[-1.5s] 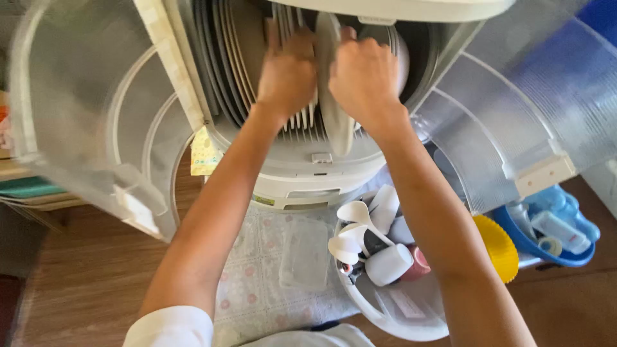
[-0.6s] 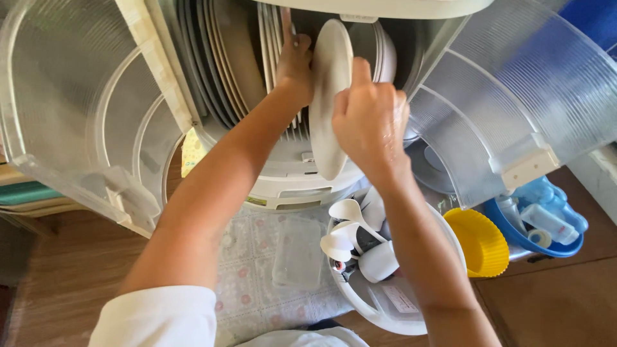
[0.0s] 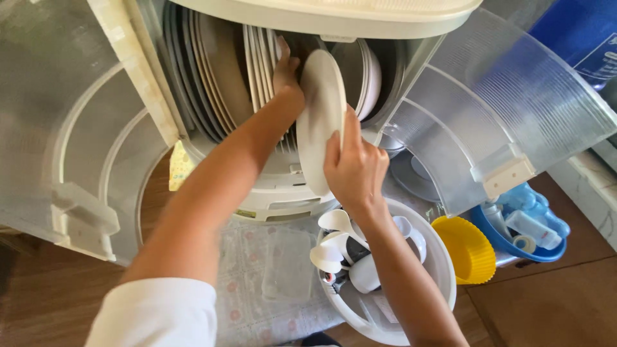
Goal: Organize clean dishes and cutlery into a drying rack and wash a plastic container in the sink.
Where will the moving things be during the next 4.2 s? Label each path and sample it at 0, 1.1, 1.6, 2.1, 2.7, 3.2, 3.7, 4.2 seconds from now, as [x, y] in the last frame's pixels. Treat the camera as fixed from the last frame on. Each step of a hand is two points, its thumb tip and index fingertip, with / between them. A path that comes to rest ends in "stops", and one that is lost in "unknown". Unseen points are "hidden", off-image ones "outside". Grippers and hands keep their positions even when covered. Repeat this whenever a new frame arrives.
white plate: [321, 120] [306, 87] [318, 107] [318, 107] [318, 107] hidden hidden hidden
translucent curved cabinet door: [72, 140] [72, 140] [72, 140] [106, 183] [212, 147] [220, 138] [219, 135] [249, 151]
translucent curved cabinet door: [496, 116] [496, 116] [496, 116] [483, 137] [464, 143] [369, 127] [355, 145] [355, 145]
left hand: [292, 109]/[298, 78] [303, 120]/[268, 78] [274, 227]/[259, 210] [87, 246]/[60, 253] [277, 167]/[247, 154] [288, 148]/[280, 115] [299, 130]/[277, 98] [305, 142]/[300, 114]
right hand: [337, 133]/[347, 104] [277, 52]/[280, 48] [410, 209]/[412, 197] [450, 197]/[475, 196] [423, 206]/[450, 199] [328, 185]/[345, 167] [361, 231]/[351, 219] [381, 342]/[371, 325]

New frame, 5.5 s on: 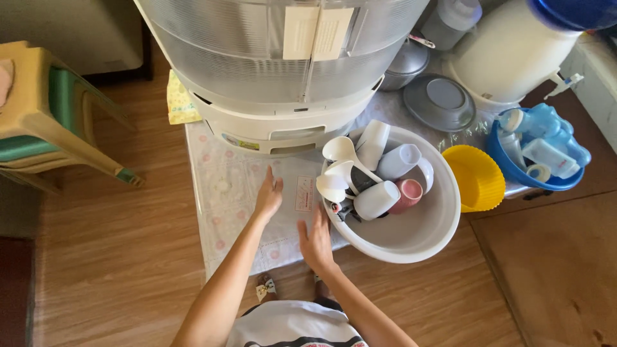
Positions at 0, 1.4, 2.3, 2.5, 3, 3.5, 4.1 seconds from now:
clear rectangular plastic container: [298, 196] [260, 215] stops
large white plastic basin: [390, 196] [390, 196] [390, 196] [390, 196] [400, 195] [408, 180] [414, 175]
small white bowl: [424, 174] hidden [438, 159] [446, 171] [451, 191] [455, 189] [465, 195]
left hand: [280, 178]/[268, 165] [379, 180]/[375, 152] [314, 122]/[311, 120] [284, 151]/[290, 158] [294, 153]/[324, 161] [323, 127]/[341, 137] [307, 164]/[313, 161]
right hand: [297, 220]/[314, 201] [384, 175]/[411, 141] [427, 173]/[440, 152] [469, 176]/[457, 182] [477, 194]/[465, 190] [482, 192]/[469, 192] [492, 203]/[482, 195]

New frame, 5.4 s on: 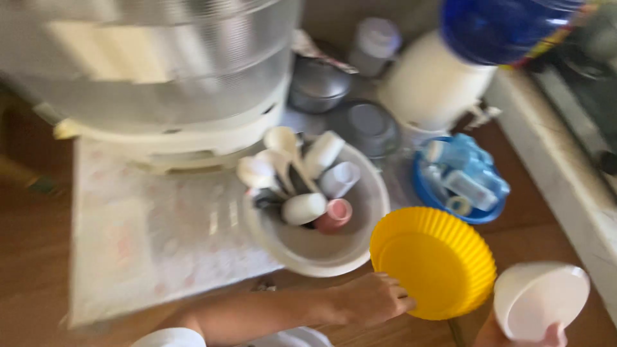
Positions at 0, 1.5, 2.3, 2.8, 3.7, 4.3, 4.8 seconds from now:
large white plastic basin: [316, 207] [327, 214] [368, 220] stops
small white bowl: [540, 301] [397, 202] [431, 238] [346, 208] [251, 179] [255, 180] [245, 181]
yellow fluted plastic basket: [432, 262] [88, 267] stops
cream bowl drawer: [188, 169] [188, 169] [188, 169] [199, 189] [192, 218] stops
left hand: [395, 304]/[405, 301] [284, 245]/[253, 205] [228, 180]/[233, 179] [178, 176]/[203, 169] [217, 207]/[209, 210] [221, 218]/[222, 219] [225, 217]/[225, 216]
right hand: outside/[555, 316] [405, 215]/[401, 205] [439, 251]/[426, 245] [368, 212]/[361, 205] [253, 204]/[240, 180] [240, 201]/[241, 165] [242, 184]/[243, 173]

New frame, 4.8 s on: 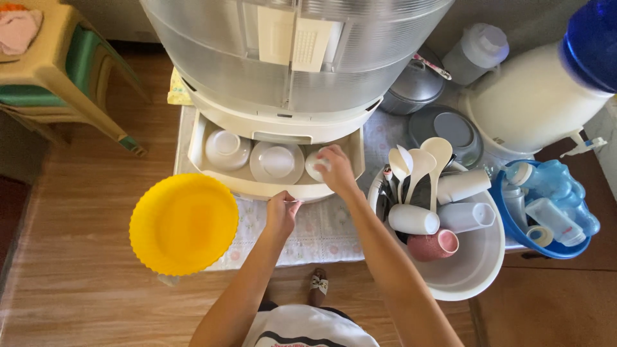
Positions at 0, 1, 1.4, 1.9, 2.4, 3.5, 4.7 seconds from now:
translucent curved cabinet door: [362, 56] [362, 56] [362, 56] [362, 56] [373, 48] [395, 44] [395, 44]
cream bowl drawer: [278, 192] [299, 152] [299, 152] [299, 152] [299, 152] [299, 152] hidden
cream cutlery drawer: [282, 138] [282, 138] [282, 138] [282, 138] [282, 138] [298, 144] [286, 176]
bunch of white serving spoons: [419, 164] [419, 164] [418, 164] [419, 161] [439, 167] [362, 180] [307, 163]
left hand: [290, 195]/[290, 193] [344, 172]/[338, 158] [405, 169]/[390, 155] [406, 160]/[406, 154] [358, 120]/[357, 87] [281, 132]/[273, 138] [294, 212]/[278, 203]
right hand: [316, 167]/[320, 157] [427, 198]/[453, 184] [414, 185]/[428, 178] [405, 168]/[420, 170] [427, 173]/[441, 169] [359, 175]/[350, 179] [299, 155]/[297, 167]

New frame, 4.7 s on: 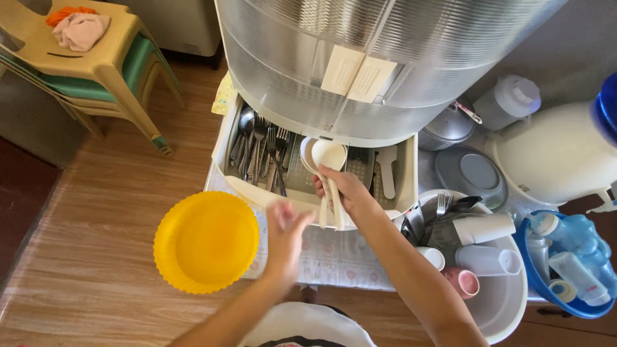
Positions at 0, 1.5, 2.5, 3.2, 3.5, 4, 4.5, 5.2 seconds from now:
bunch of white serving spoons: [327, 173] [308, 155] [295, 143] stops
bunch of metal forks: [443, 205] [443, 205] hidden [489, 191] [493, 211] [510, 213] [510, 208] [505, 211]
bunch of metal spoons: [465, 204] [465, 204] [465, 204] [451, 195] [445, 191] [440, 184] [448, 170] [427, 189]
left hand: [312, 217]/[296, 208] [322, 184]/[318, 161] [429, 195]/[417, 191] [465, 198]/[456, 195] [449, 192]/[443, 184] [435, 194]/[432, 186] [460, 182]/[451, 171] [414, 199]/[413, 190]
right hand: [320, 166]/[316, 177] [337, 191]/[335, 182] [434, 217]/[434, 211] [433, 208]/[435, 204] [452, 211]/[446, 212] [462, 218]/[458, 220] [449, 211]/[457, 214] [460, 212]/[457, 214]

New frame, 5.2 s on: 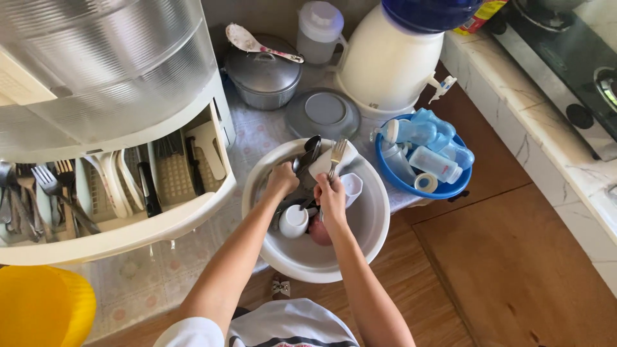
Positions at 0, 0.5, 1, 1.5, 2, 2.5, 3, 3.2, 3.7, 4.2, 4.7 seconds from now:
bunch of metal forks: [335, 162] [337, 167] [337, 167] [337, 162] [337, 149] [318, 134] [285, 136] [281, 136] [260, 157] [198, 175] [104, 211]
bunch of metal spoons: [300, 162] [300, 165] [295, 163] [299, 160] [289, 147] [274, 147] [251, 168] [242, 170] [228, 199] [197, 205] [94, 235]
left hand: [291, 177]/[289, 169] [288, 186]/[289, 183] [281, 173]/[280, 167] [292, 180]/[284, 157] [285, 167]/[283, 157] [281, 169]/[280, 161] [256, 168]/[262, 180] [251, 174]/[258, 182] [239, 193]/[246, 198] [188, 211]/[182, 202] [104, 230]/[127, 225]
right hand: [320, 175]/[319, 178] [325, 175]/[317, 181] [325, 175]/[318, 181] [325, 172]/[318, 179] [323, 162]/[316, 166] [298, 139]/[302, 133] [270, 162]/[269, 143] [272, 166]/[265, 145] [249, 165]/[252, 171] [201, 187]/[200, 194] [101, 214]/[115, 223]

